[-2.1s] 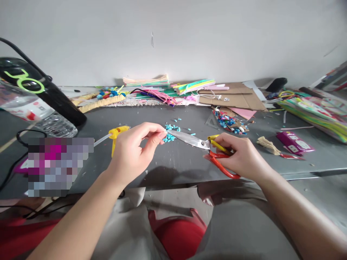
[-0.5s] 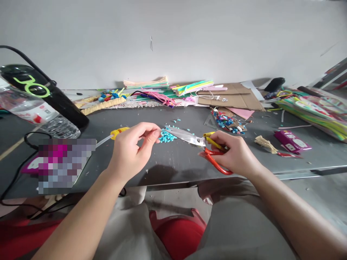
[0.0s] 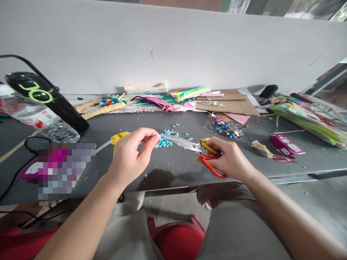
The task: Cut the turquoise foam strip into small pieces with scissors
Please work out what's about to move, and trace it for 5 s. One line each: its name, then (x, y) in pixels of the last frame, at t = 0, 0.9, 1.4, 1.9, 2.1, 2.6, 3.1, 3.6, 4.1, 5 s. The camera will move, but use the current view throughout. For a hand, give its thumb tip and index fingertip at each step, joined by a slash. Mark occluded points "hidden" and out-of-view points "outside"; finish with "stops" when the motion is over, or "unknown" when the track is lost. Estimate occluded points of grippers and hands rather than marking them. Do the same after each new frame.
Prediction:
scissors with red and yellow handles: (195, 147) (194, 149) (196, 147) (193, 147) (189, 140) (186, 136) (190, 140) (198, 151) (199, 154) (196, 154)
turquoise foam strip: (160, 136) (160, 137) (158, 137) (155, 135) hidden hidden hidden (157, 143) (160, 146) (155, 145)
left hand: (157, 140)/(157, 142) (157, 141)/(157, 143) (155, 139)/(155, 143) (151, 136)/(150, 145) (149, 132)/(147, 144) (142, 130)/(138, 145) (147, 135)/(148, 148) (155, 143)/(153, 154) (155, 147)/(154, 160) (153, 144)/(151, 162)
right hand: (199, 160)/(210, 154) (198, 161)/(212, 156) (199, 161)/(210, 155) (195, 160)/(205, 154) (192, 154)/(202, 150) (186, 149)/(197, 146) (191, 156)/(200, 148) (201, 167)/(211, 157) (200, 170)/(211, 160) (196, 168)/(207, 159)

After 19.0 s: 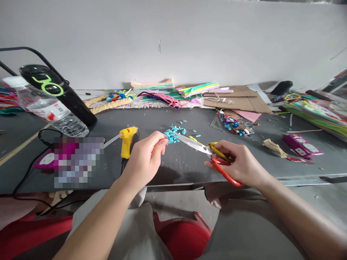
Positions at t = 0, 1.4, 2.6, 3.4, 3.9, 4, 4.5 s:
left hand: (165, 140)/(164, 150) (165, 141)/(164, 152) (166, 140)/(160, 156) (167, 141)/(163, 154) stops

